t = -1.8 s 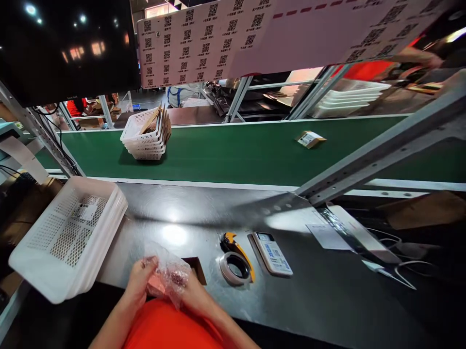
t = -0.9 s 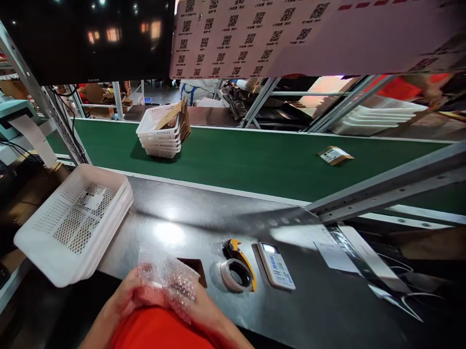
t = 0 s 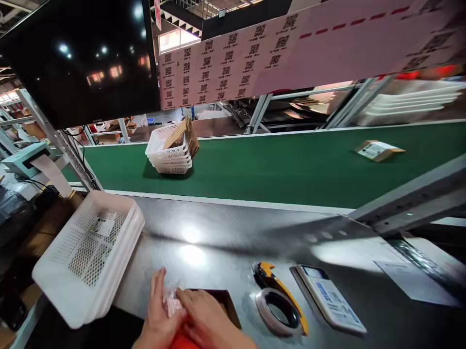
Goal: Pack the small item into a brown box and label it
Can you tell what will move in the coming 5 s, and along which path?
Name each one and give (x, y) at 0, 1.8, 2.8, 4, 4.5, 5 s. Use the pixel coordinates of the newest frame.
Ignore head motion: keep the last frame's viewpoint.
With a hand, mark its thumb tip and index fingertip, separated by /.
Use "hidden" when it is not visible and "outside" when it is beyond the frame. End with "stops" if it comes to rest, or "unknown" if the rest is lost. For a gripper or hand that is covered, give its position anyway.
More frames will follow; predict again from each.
small pink item in bubble wrap: (173, 303) (208, 306) (217, 311) hidden hidden hidden
small brown cardboard box: (218, 306) (209, 300) (218, 307) (203, 310) (187, 300) hidden
yellow tape dispenser with tape roll: (279, 303) (279, 303) (279, 303) (265, 309) (206, 309) (204, 311)
left hand: (186, 314)/(167, 270) (202, 309)/(204, 314) (226, 342)/(217, 316) (193, 305)/(199, 301) (183, 290)/(188, 290) unknown
right hand: (188, 322)/(174, 296) (211, 314)/(210, 317) (226, 346)/(215, 323) (281, 315)/(274, 302) (227, 330)/(217, 317) (224, 337)/(210, 315)

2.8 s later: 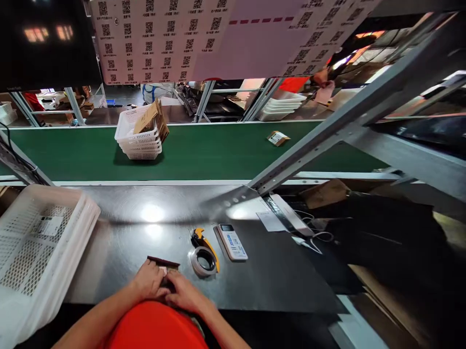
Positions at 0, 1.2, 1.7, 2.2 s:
small brown cardboard box: (163, 269) (152, 275) (139, 272) hidden
yellow tape dispenser with tape roll: (204, 255) (194, 260) (154, 274) (152, 277)
left hand: (168, 293)/(163, 276) (145, 273)/(150, 269) (136, 265)/(140, 263) unknown
right hand: (168, 296)/(161, 282) (204, 260)/(200, 253) (169, 284)/(163, 277) (166, 291)/(157, 277)

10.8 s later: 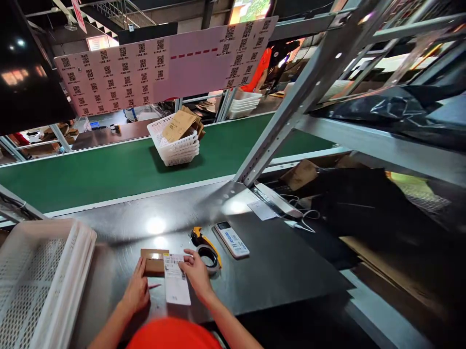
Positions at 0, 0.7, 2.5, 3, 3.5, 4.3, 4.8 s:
small brown cardboard box: (154, 263) (155, 265) hidden (158, 268) (153, 281) (143, 290) (134, 272)
white shipping label: (176, 279) (162, 271) (162, 272) (162, 269) (157, 280) (150, 287) (139, 268)
white backing paper strip: (154, 286) (153, 292) hidden hidden (132, 309) stops
left hand: (147, 290)/(151, 289) (151, 303)/(156, 288) unknown
right hand: (179, 259)/(184, 252) (164, 257)/(162, 245) (167, 266)/(161, 250) (171, 285)/(162, 256) (166, 305)/(153, 255) (157, 287)/(152, 292) (146, 283)/(138, 280)

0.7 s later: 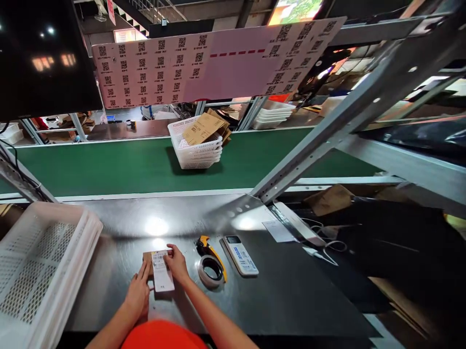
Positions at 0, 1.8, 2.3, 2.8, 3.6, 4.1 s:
small brown cardboard box: (156, 264) hidden (158, 267) (155, 280) (144, 286) (138, 268)
white shipping label: (162, 270) (162, 271) (163, 269) (159, 280) (151, 285) (144, 265)
white backing paper strip: (151, 289) hidden hidden (132, 303) stops
right hand: (166, 257)/(165, 246) (167, 267)/(163, 250) (170, 287)/(164, 256) (167, 306)/(158, 254) (160, 287)/(154, 291) (152, 282)/(143, 277)

